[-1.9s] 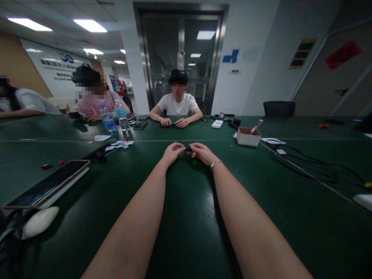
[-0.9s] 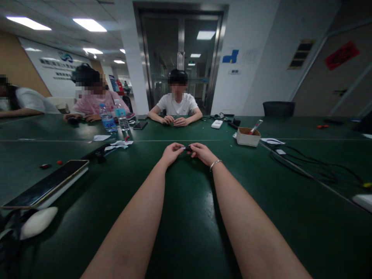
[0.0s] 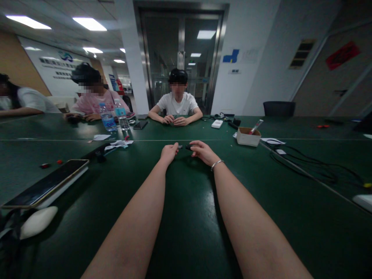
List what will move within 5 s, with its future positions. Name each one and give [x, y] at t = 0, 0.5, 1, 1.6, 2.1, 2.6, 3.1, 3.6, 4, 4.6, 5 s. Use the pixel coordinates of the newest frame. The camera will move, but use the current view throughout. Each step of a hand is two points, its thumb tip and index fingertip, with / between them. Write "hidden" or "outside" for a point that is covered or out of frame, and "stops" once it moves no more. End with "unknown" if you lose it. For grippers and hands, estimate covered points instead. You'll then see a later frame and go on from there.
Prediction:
left hand: [178, 143]/[178, 152] [181, 144]/[179, 155] [180, 144]/[179, 154] [181, 145]/[180, 154] [183, 146]/[182, 154] [182, 144]/[180, 153] [180, 143]/[179, 150] [177, 141]/[176, 149] [176, 142]/[176, 149] [186, 148]/[185, 149] [185, 147]/[184, 152]

